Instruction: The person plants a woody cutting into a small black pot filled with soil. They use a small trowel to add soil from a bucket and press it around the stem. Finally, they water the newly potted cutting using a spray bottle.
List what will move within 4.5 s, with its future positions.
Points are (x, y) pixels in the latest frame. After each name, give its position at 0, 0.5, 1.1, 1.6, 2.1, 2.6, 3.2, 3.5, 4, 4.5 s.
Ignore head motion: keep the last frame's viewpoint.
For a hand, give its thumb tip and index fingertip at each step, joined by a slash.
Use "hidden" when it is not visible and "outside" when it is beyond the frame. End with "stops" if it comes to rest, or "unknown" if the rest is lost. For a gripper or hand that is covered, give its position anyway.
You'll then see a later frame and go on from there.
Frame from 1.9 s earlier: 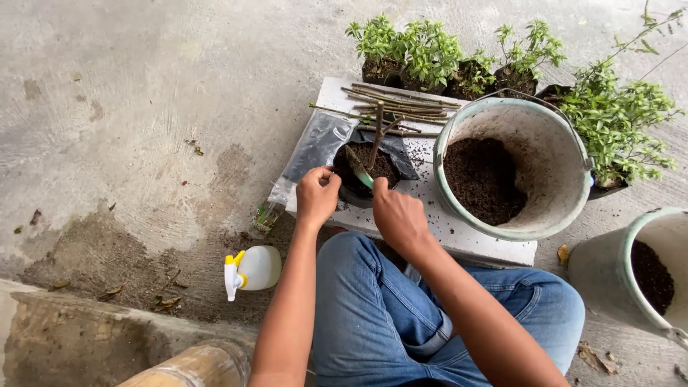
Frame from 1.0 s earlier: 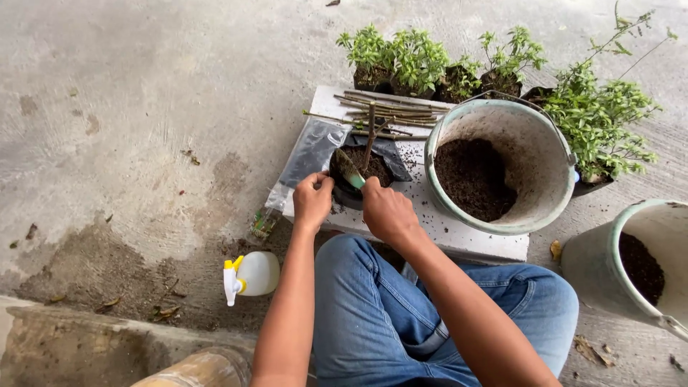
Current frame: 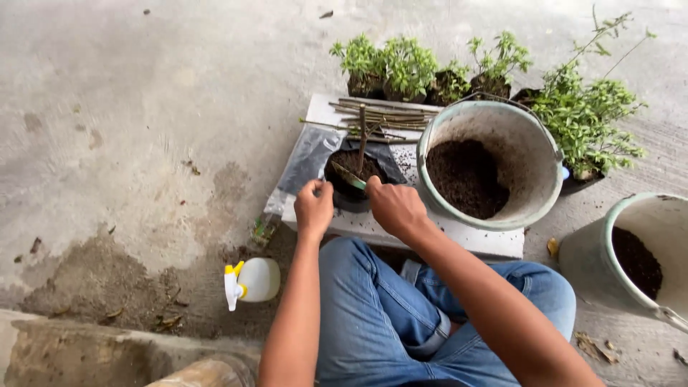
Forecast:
small green perforated trowel: (354, 180) (367, 178) (366, 176) (364, 184) (369, 178) (402, 180) (375, 169) (377, 173) (373, 165) (368, 132)
left hand: (324, 183)/(331, 193) (344, 196)/(352, 209) (346, 196)/(359, 205) (347, 192)/(359, 201) (342, 198)/(353, 204) (330, 189)/(328, 185) (332, 159)/(331, 150) (331, 159)/(325, 148) (331, 162)/(326, 151) (316, 161)/(315, 150)
right hand: (382, 194)/(381, 196) (402, 176)/(401, 179) (401, 169)/(400, 171) (398, 176)/(397, 178) (398, 176)/(405, 177) (419, 200)/(428, 202) (396, 199)/(393, 165) (396, 200)/(394, 168) (384, 184)/(389, 160) (389, 145)/(395, 152)

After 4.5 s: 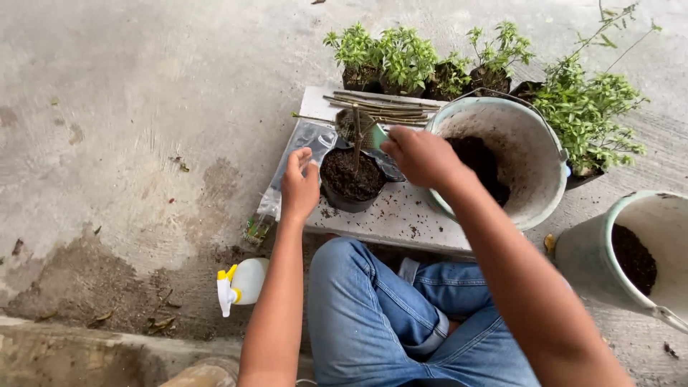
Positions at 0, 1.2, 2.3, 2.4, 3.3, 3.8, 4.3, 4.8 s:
small green perforated trowel: (364, 131) (347, 145) (394, 126) (410, 147) (341, 184) (345, 177) (352, 189) (390, 170)
left hand: (311, 161)/(310, 149) (310, 168)/(315, 158) (312, 185)/(311, 173) (313, 188)/(313, 176) (317, 196)/(318, 183) (318, 199)/(318, 186) (322, 204)/(321, 190) (367, 197)/(375, 203)
right hand: (387, 144)/(393, 151) (366, 141)/(365, 135) (414, 142)/(427, 139) (433, 159)/(445, 157) (351, 196)/(367, 209) (359, 186)/(378, 198) (370, 195)/(383, 206) (412, 169)/(423, 162)

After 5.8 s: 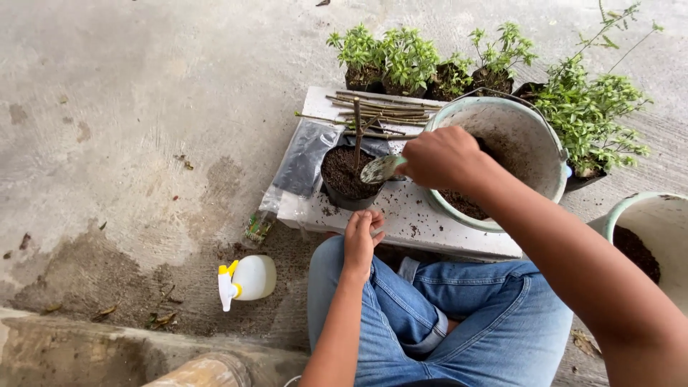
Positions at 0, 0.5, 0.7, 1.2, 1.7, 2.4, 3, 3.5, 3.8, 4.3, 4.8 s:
small green perforated trowel: (384, 169) (374, 157) (376, 159) (373, 164) (464, 139) (466, 162) (451, 174) (447, 164) (469, 156) (505, 160) (497, 163)
left hand: (368, 214)/(377, 217) (387, 215)/(394, 218) (392, 210)/(398, 215) (392, 218)/(395, 220) (401, 211)/(399, 208) (432, 170)/(409, 146) (431, 173)/(410, 148) (431, 174)/(408, 152) (427, 182)/(407, 151) (411, 211)/(400, 193) (365, 232)/(377, 223)
right hand: (405, 167)/(429, 171) (400, 169)/(392, 149) (402, 175)/(395, 151) (396, 178)/(393, 160) (481, 161)/(479, 142) (486, 169)/(486, 174) (463, 177)/(462, 174) (462, 177)/(461, 166) (490, 168)/(486, 155) (520, 179)/(519, 162) (511, 184)/(512, 164)

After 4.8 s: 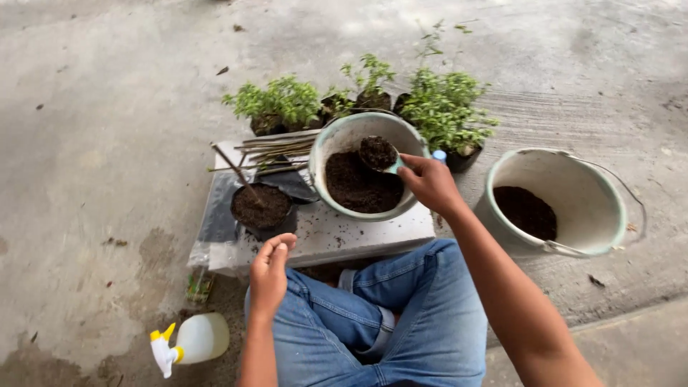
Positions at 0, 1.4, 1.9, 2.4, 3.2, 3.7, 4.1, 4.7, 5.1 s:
small green perforated trowel: (385, 158) (288, 195) (287, 194) (283, 193) (287, 182) (279, 177) (277, 182) (299, 189) (287, 200)
left hand: (283, 249)/(294, 238) (263, 171)/(272, 174) (236, 160)/(263, 168) (238, 157)/(271, 170) (236, 159)/(270, 172) (222, 166)/(263, 170) (212, 173)/(259, 168) (265, 240)/(294, 230) (277, 232)/(314, 210)
right hand: (399, 173)/(399, 156) (311, 221)/(297, 192) (309, 216)/(295, 190) (303, 215)/(291, 192) (310, 207)/(297, 181) (303, 197)/(291, 173) (305, 202)/(292, 185) (321, 186)/(317, 185) (304, 185)/(310, 193)

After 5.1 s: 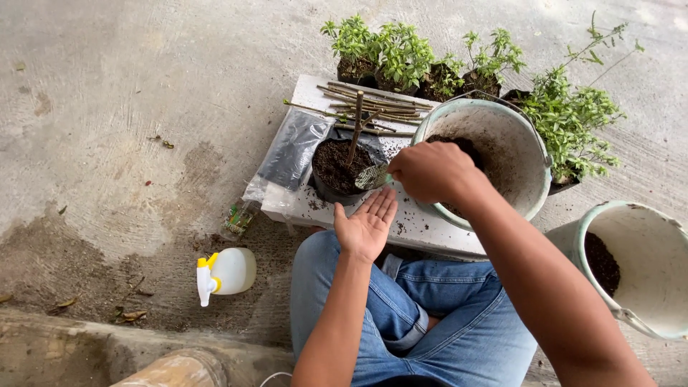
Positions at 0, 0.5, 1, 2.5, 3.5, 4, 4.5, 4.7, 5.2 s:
small green perforated trowel: (374, 177) (368, 176) (368, 175) (337, 173) (486, 163) (459, 177) (445, 182) (440, 179) (491, 169)
left hand: (333, 201)/(376, 190) (333, 203)/(375, 187) (333, 203)/(374, 190) (331, 209)/(361, 206) (374, 201)/(384, 198) (444, 196)/(407, 164) (443, 197)/(406, 166) (442, 197)/(406, 168) (418, 209)/(394, 191)
right hand: (402, 168)/(400, 177) (397, 172)/(392, 180) (398, 173)/(396, 183) (361, 197)/(356, 190) (509, 196)/(507, 174) (480, 190)/(469, 184) (463, 190)/(455, 182) (460, 189)/(453, 178) (511, 198)/(506, 179)

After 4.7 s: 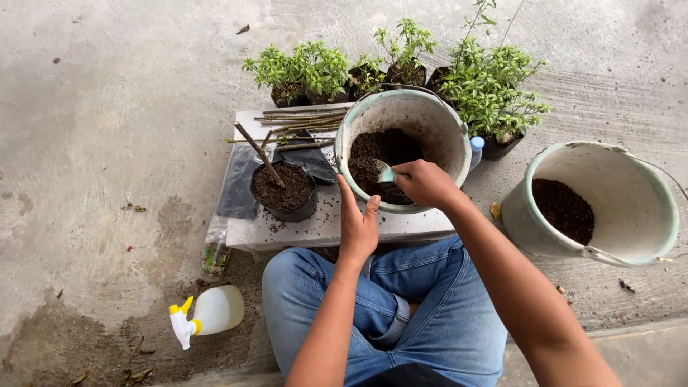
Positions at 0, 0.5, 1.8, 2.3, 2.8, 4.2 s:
small green perforated trowel: (382, 172) (415, 151) (290, 162) (272, 156) (273, 170) (286, 136)
left hand: (374, 190)/(339, 171) (358, 206)/(338, 195) (208, 154)/(259, 142) (205, 161)/(260, 144) stops
right hand: (401, 176)/(396, 167) (440, 173)/(434, 156) (309, 153)/(300, 149) (300, 140)/(297, 141) (297, 153)/(296, 154) (314, 130)/(315, 132)

